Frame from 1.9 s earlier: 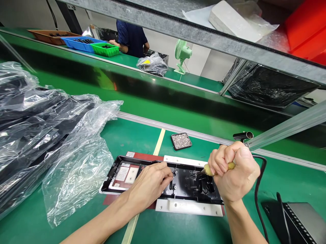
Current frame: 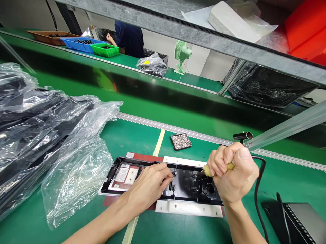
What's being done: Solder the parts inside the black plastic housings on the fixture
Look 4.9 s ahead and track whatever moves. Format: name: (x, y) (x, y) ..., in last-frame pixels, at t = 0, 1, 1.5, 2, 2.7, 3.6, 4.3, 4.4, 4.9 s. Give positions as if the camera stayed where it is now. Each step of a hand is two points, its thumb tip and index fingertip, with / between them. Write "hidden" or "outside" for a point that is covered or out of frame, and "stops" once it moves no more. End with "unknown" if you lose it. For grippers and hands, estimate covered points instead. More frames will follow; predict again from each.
soldering iron with yellow handle: (215, 169) (221, 168) (228, 169) (232, 166) (228, 164) stops
left hand: (169, 175)/(170, 182) (224, 146)/(212, 162) unknown
right hand: (235, 145)/(230, 164) (237, 147)/(224, 165) (238, 148)/(216, 154) (235, 150)/(209, 151) (232, 149)/(210, 154) (232, 149)/(208, 156) (235, 150)/(205, 150) stops

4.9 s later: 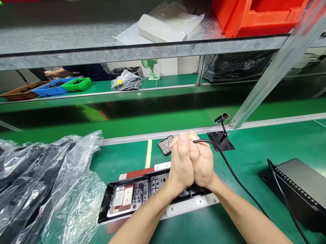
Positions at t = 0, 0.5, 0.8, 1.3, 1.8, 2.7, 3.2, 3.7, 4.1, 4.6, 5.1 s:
soldering iron with yellow handle: (191, 157) (191, 157) (191, 157) (191, 157) (190, 158) (190, 158) (190, 159) (190, 159) (182, 161) stops
left hand: (183, 133)/(197, 154) (182, 133)/(197, 153) (183, 135)/(193, 155) (184, 137)/(192, 154) (183, 138)/(192, 158) (182, 140)/(194, 157) (182, 139)/(190, 159) (182, 135)/(192, 157) (154, 156)/(158, 166) (155, 186)/(158, 189) (158, 187)/(161, 190)
right hand: (189, 143)/(171, 149) (188, 143)/(173, 152) (188, 143)/(173, 152) (188, 144)/(174, 153) (188, 147)/(172, 154) (190, 150)/(172, 154) (188, 148)/(172, 152) (189, 142)/(184, 158) (188, 142)/(185, 161) (189, 141)/(189, 154) (193, 140)/(190, 154)

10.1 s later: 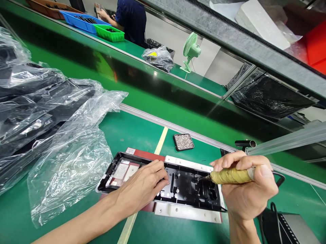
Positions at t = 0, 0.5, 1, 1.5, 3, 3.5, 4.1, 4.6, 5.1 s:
right hand: (254, 164)/(244, 172) (256, 165)/(252, 167) (253, 162)/(250, 174) (265, 163)/(249, 179) (260, 163)/(246, 180) (264, 162)/(245, 181) stops

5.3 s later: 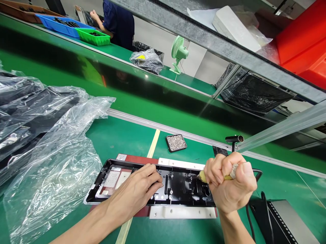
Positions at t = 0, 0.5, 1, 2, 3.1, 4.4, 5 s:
soldering iron with yellow handle: (218, 176) (217, 177) (217, 178) (225, 175) (223, 174) (213, 169) (211, 170)
right hand: (240, 157)/(227, 176) (239, 158)/(227, 176) (240, 160)/(227, 178) (249, 158)/(238, 174) (252, 158)/(239, 173) (235, 148)/(225, 164) (229, 148)/(221, 166)

